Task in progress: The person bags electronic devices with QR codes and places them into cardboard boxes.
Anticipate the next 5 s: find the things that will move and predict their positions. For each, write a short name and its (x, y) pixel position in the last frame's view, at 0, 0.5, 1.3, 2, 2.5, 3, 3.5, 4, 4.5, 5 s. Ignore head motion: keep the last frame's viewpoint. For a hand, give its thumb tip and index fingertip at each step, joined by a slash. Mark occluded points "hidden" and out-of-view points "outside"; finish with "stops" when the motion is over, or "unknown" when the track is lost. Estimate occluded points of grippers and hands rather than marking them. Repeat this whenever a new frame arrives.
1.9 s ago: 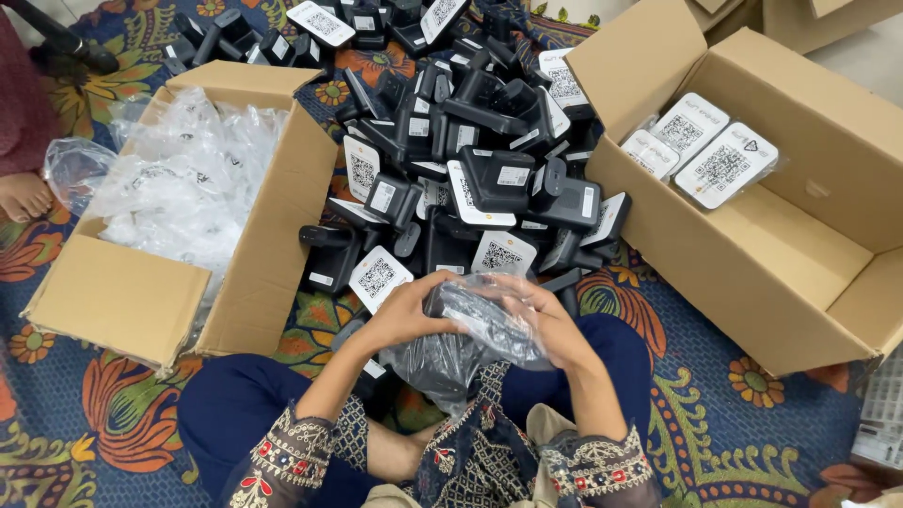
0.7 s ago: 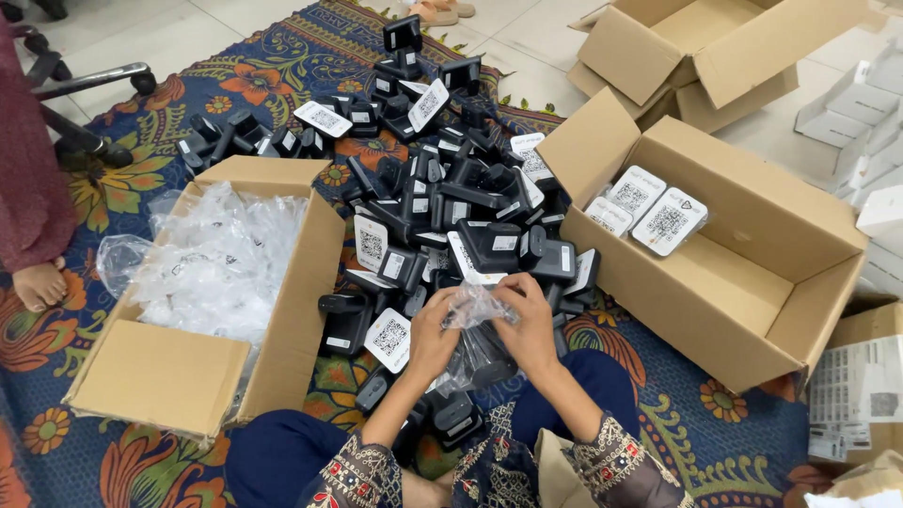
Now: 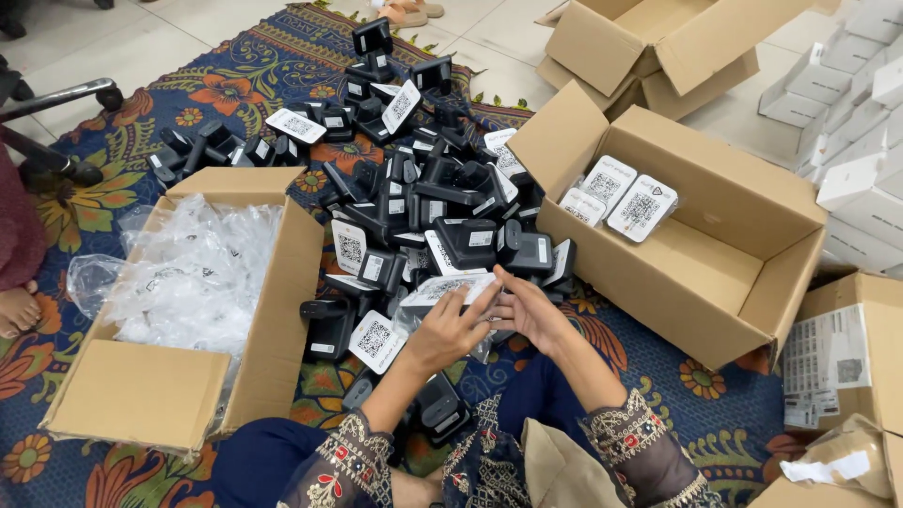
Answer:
QR code device in clear bag: (451, 299) (525, 235) (653, 222) (626, 252) (628, 225) stops
left hand: (482, 321)/(473, 318) (463, 319)/(486, 288) (629, 221)/(623, 204) (617, 241)/(620, 231) (588, 228)/(598, 218) (467, 333)/(472, 318) (321, 312)/(322, 295) (233, 330)/(233, 293) (219, 321)/(216, 306) (321, 306)/(317, 298)
right hand: (505, 270)/(485, 286) (538, 267)/(533, 260) (671, 228)/(694, 197) (631, 262)/(646, 243) (623, 228)/(638, 205) (504, 349)/(494, 333) (348, 350)/(344, 330) (241, 346)/(233, 337) (238, 349)/(221, 326) (369, 351)/(378, 323)

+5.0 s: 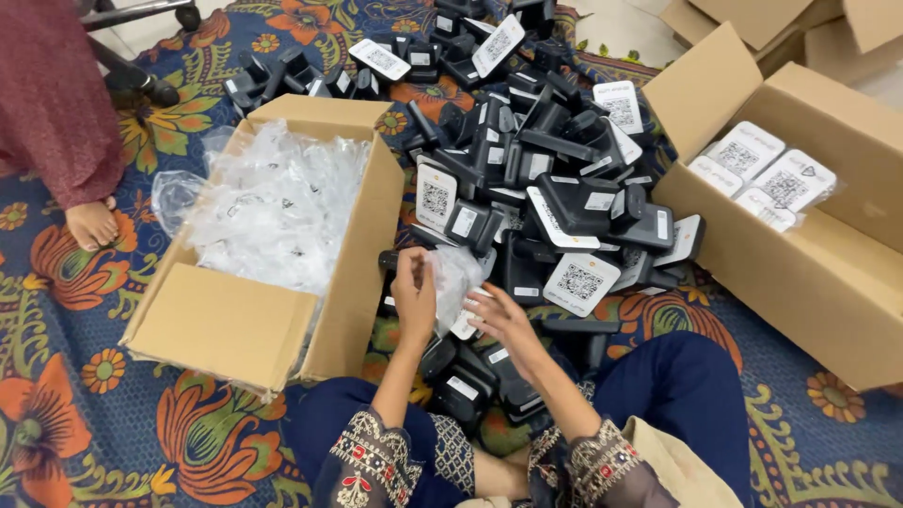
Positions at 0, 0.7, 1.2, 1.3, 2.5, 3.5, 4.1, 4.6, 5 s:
black device with white QR face: (583, 339) (583, 339) (583, 339) (583, 339) (583, 339) (581, 327) (560, 305) (545, 319) (548, 315)
clear plastic bag: (454, 282) (498, 288) (516, 279) (516, 281) (485, 295) (480, 289) (495, 260) (523, 271) (517, 271)
left hand: (431, 262)/(427, 253) (439, 280)/(426, 267) (448, 271)/(461, 265) (462, 271)/(468, 270) (554, 323)/(536, 293) (507, 299)/(511, 292) (507, 252)/(509, 243) (546, 263)/(548, 255) (556, 272)/(564, 261)
right hand: (474, 313)/(478, 285) (586, 281)/(578, 283) (572, 279)/(559, 269) (581, 276)/(567, 260) (550, 313)/(539, 295) (572, 327)/(564, 327) (589, 314)/(569, 297) (573, 321)/(553, 299) (576, 313)/(556, 294)

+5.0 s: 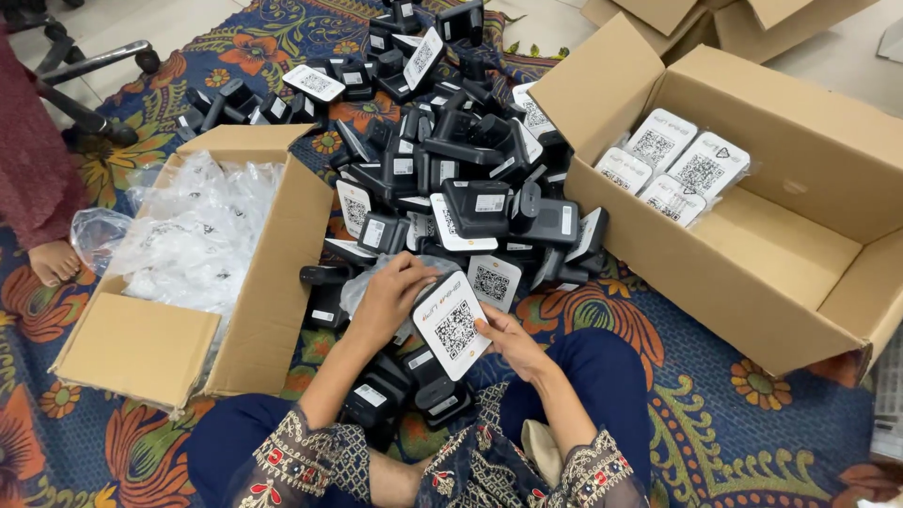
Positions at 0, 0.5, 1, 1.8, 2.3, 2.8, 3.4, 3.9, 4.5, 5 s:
black device with white QR face: (451, 325) (457, 337) (457, 288) (465, 287) (449, 286) (453, 324) (452, 346) (465, 324) (483, 334) (485, 350)
clear plastic bag: (388, 286) (381, 268) (428, 242) (448, 261) (460, 296) (467, 324) (459, 338) (465, 302) (484, 324) (492, 342)
left hand: (429, 283)/(436, 272) (459, 307)/(467, 289) (472, 341)/(488, 316) (464, 301)/(402, 258) (484, 326)/(468, 302) (478, 324)/(469, 298) (480, 309)/(475, 296) (458, 281)/(460, 276) (477, 300)/(463, 273) (502, 326)/(511, 289)
right hand: (475, 321)/(462, 303) (474, 322)/(467, 300) (481, 340)/(480, 291) (492, 327)/(480, 292) (485, 321)/(483, 300) (503, 303)/(487, 304) (500, 304)/(484, 306) (485, 304)/(493, 271) (478, 335)/(484, 305) (486, 326)/(511, 294)

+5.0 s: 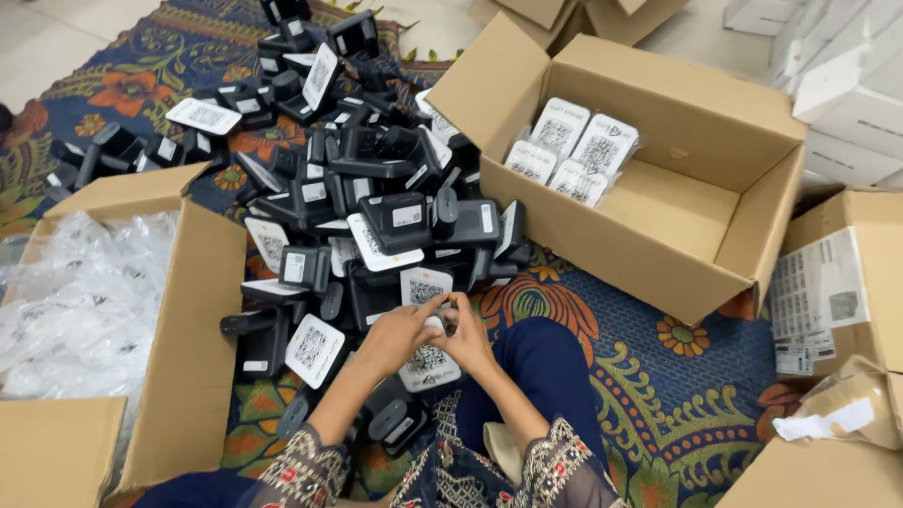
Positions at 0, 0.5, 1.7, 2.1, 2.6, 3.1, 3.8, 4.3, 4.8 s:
black device with white QR face: (427, 358) (582, 189) (644, 182) (646, 171) stops
clear plastic bag: (430, 350) (581, 189) (643, 183) (646, 169) stops
clear plastic bag: hidden hidden hidden hidden hidden hidden hidden (295, 284) (369, 303)
left hand: (437, 332)/(441, 294) (531, 165)/(531, 164) (639, 201)/(654, 187) (551, 191)/(572, 169) (318, 276)/(325, 261) (114, 354)/(118, 337) (124, 327)/(76, 304) (251, 344)/(244, 319) (308, 325)/(310, 306)
right hand: (423, 335)/(443, 298) (652, 183)/(700, 172) (643, 196)/(668, 186) (573, 193)/(582, 168) (348, 299)/(337, 264) (165, 347)/(127, 323) (167, 348)/(152, 336) (346, 330)/(343, 318) (450, 301)/(438, 296)

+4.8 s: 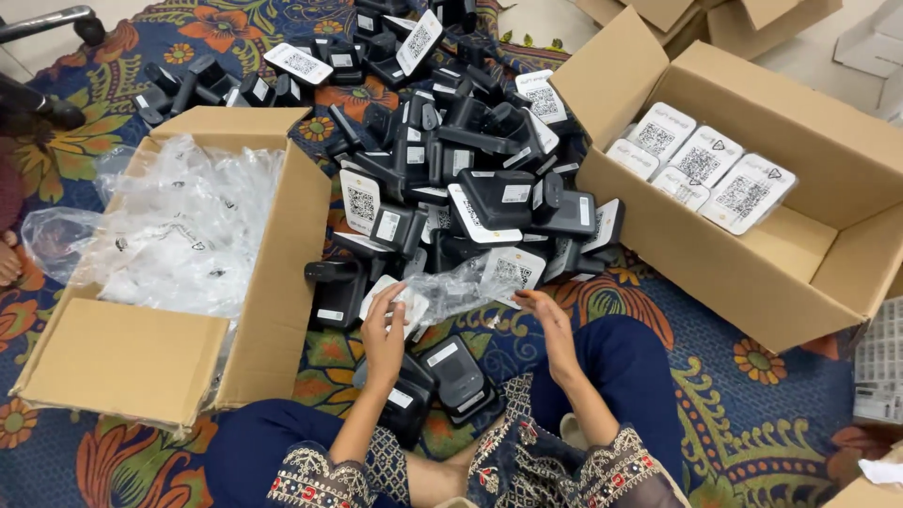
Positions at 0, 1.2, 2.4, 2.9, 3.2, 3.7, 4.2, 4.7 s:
black device with white QR face: (512, 274) (512, 274) (512, 274) (501, 267) (504, 287) (510, 300) (571, 277) (531, 285)
clear plastic bag: (459, 289) (447, 316) (447, 311) (427, 296) (435, 305) (423, 297) (451, 313) (483, 316)
left hand: (401, 302)/(403, 284) (386, 301)/(393, 300) (516, 347)/(501, 323) (482, 306)/(478, 302) (476, 305)/(474, 297) (463, 310)/(480, 295) (473, 296)/(481, 275) (500, 297)/(510, 257)
right hand: (538, 300)/(523, 293) (510, 322)/(501, 299) (520, 317)/(508, 298) (504, 265)/(526, 230) (509, 272)/(519, 257) (521, 267)/(524, 261) (588, 290)/(577, 282) (568, 291)/(552, 288)

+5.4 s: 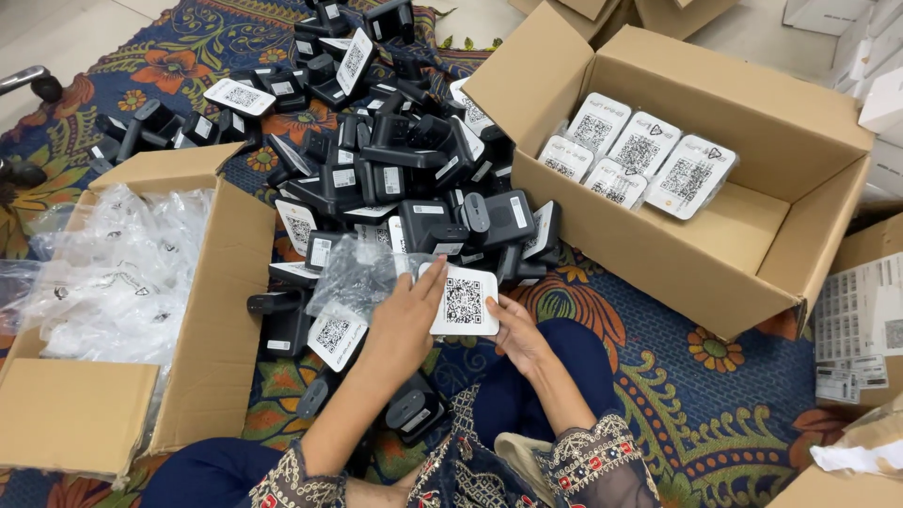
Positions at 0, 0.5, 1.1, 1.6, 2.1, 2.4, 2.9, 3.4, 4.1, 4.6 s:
black device with white QR face: (463, 301) (442, 296) (422, 328) (484, 356) (485, 341) (484, 324) (466, 332) (464, 346) (588, 229) (782, 192)
clear plastic bag: (360, 282) (418, 280) (441, 326) (485, 345) (492, 319) (483, 308) (471, 318) (465, 343) (596, 229) (790, 188)
left hand: (415, 325)/(441, 268) (507, 358)/(520, 312) (518, 351)/(547, 300) (483, 336)/(489, 306) (458, 317)/(461, 293) (453, 300)/(448, 289) (478, 334)/(501, 308) (473, 352)/(485, 315) (532, 218)/(525, 209) (723, 216)/(708, 211)
right hand: (488, 301)/(474, 295) (490, 320)/(483, 309) (477, 340)/(471, 320) (480, 334)/(478, 326) (464, 348)/(465, 309) (472, 322)/(508, 270) (490, 315)/(483, 305) (489, 315)/(487, 303) (602, 261)/(620, 242) (760, 203)/(794, 183)

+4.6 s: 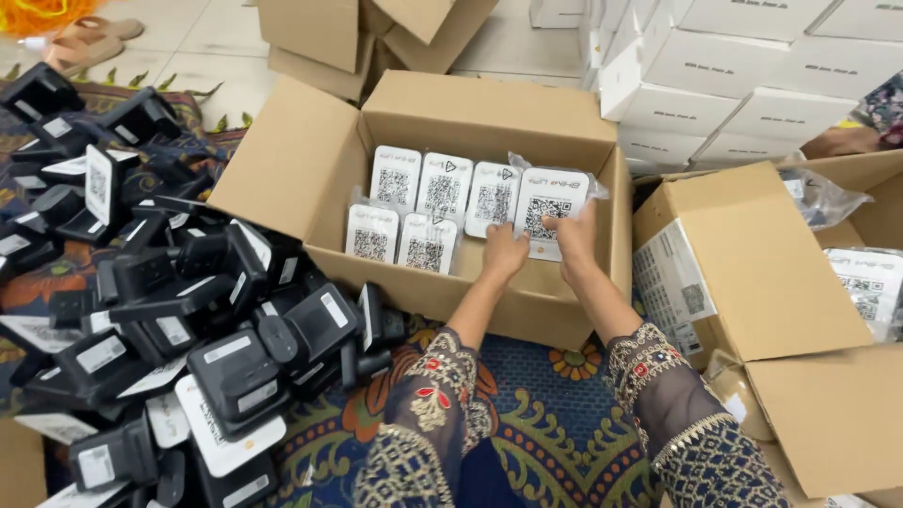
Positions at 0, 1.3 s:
black device with white QR face: (550, 212) (520, 226)
clear plastic bag: (553, 209) (521, 225)
left hand: (527, 233)/(516, 230) (253, 405)/(266, 381)
right hand: (544, 220)/(563, 194) (312, 396)/(304, 363)

